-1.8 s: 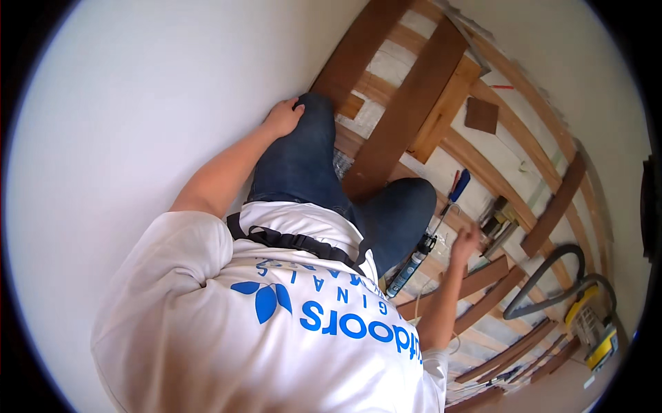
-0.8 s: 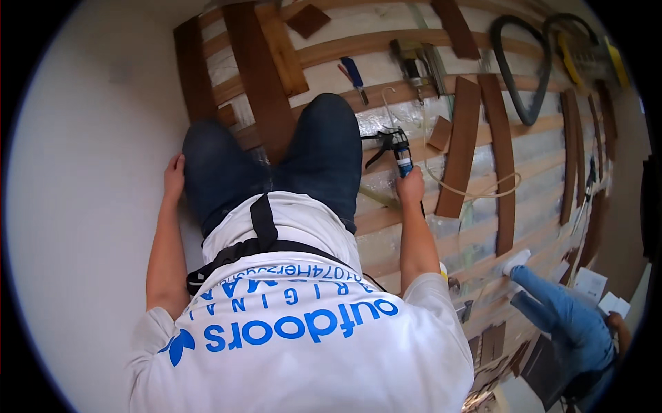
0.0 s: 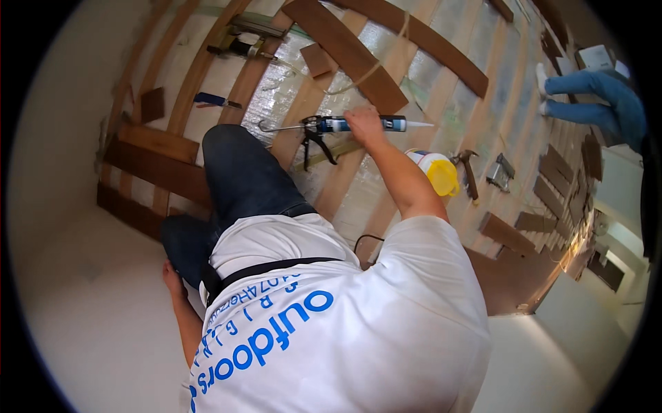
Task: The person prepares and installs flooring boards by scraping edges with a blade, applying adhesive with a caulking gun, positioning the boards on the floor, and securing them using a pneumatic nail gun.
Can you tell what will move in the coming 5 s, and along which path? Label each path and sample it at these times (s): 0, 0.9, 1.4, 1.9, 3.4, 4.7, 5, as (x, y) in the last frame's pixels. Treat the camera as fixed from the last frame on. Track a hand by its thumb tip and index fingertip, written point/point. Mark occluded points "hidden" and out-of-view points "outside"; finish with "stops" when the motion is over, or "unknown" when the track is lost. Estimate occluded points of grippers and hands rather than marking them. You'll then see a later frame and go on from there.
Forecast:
caulking gun with blue cartridge: (341, 124) (385, 130) (369, 131) stops
blue utility knife: (214, 100) (214, 100) (215, 98) (213, 99) hidden (147, 57) (147, 57)
metal try square: (122, 128) (122, 128) (122, 128) (122, 128) (103, 154) stops
left hand: (167, 259)/(172, 255) (192, 266)/(193, 265) (150, 187)/(150, 186) (136, 149)/(128, 153) (135, 144)/(130, 146) (174, 206)/(193, 225) (174, 208)/(195, 228)
right hand: (354, 117)/(351, 115) (390, 130)/(392, 117) (223, 103)/(221, 88) (216, 100)/(211, 92) (113, 126)/(110, 124) (114, 119)/(109, 121) (114, 120)/(109, 121)

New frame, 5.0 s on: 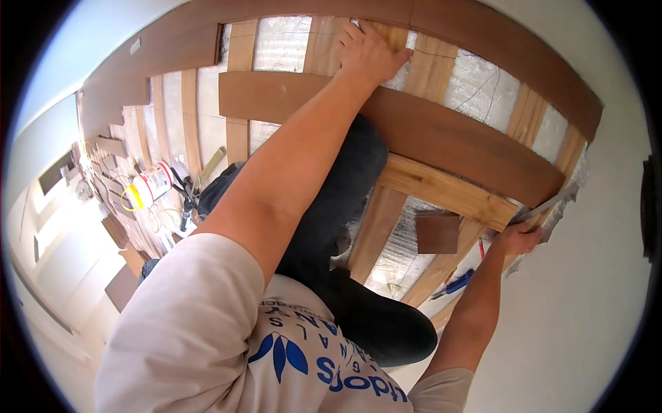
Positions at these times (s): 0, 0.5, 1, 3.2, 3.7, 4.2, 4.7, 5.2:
small light wood block: (387, 38) (390, 36) (388, 35) (388, 52) stops
metal try square: (544, 208) (544, 208) (544, 207) (526, 250) (526, 250) (526, 250) (526, 250) hidden
right hand: (531, 226)/(541, 226) (531, 227)/(540, 227) (531, 226)/(540, 226) (411, 317)/(409, 302) unknown

